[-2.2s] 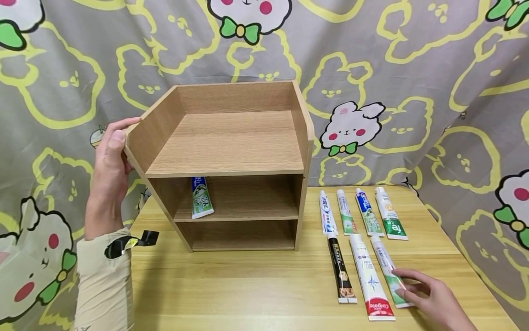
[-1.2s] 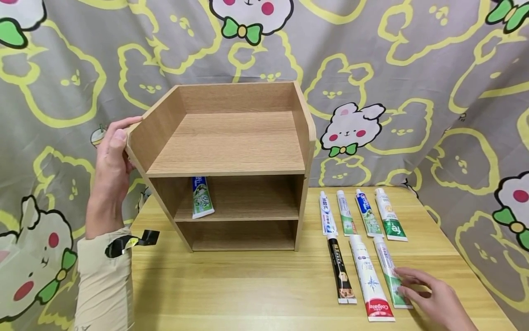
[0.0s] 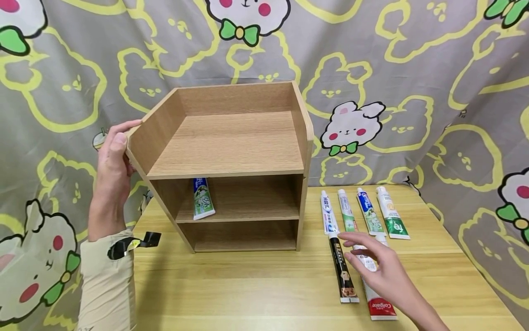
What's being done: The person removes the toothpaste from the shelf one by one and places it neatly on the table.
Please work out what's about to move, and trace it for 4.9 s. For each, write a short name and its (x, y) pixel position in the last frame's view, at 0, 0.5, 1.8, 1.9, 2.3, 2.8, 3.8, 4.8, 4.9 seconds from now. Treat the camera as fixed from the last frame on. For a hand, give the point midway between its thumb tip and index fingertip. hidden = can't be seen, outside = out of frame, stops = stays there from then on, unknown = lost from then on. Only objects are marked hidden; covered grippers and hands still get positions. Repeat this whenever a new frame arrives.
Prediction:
blue and green Crest toothpaste tube: (202, 195) (202, 195) (202, 195) (202, 195) (202, 195) (201, 195) (204, 195) (208, 204) (210, 205)
right hand: (344, 247) (308, 237) (228, 206) (222, 205) (206, 200) (192, 200) (197, 203) (204, 215) (206, 218)

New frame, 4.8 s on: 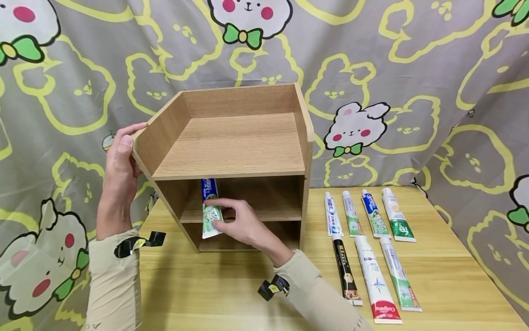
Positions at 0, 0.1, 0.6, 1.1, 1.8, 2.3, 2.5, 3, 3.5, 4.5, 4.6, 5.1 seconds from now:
blue and green Crest toothpaste tube: (211, 204) (212, 205) (218, 214) (228, 223) (247, 230) (263, 233) (269, 235) (284, 238) (301, 235) (348, 232) (355, 232) (379, 236)
right hand: (207, 215) (209, 218) (217, 231) (230, 242) (250, 250) (268, 256) (274, 258) (290, 260) (308, 258) (357, 254) (363, 254) (386, 255)

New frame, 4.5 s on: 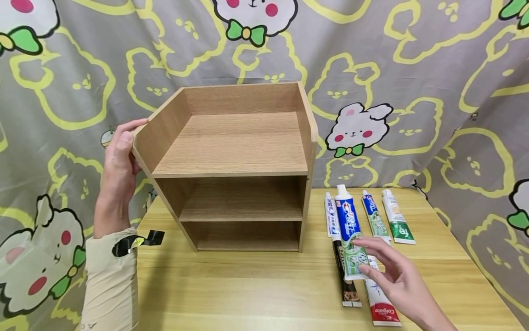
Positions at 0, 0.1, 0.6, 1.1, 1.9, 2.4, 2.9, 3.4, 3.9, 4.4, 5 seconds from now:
blue and green Crest toothpaste tube: (350, 234) (357, 234) (380, 238) (402, 246) (423, 270) (424, 280) (422, 280) (425, 280) stops
right hand: (359, 256) (365, 256) (388, 258) (409, 262) (429, 284) (429, 292) (430, 293) (433, 296) (432, 296) (434, 281) (414, 241)

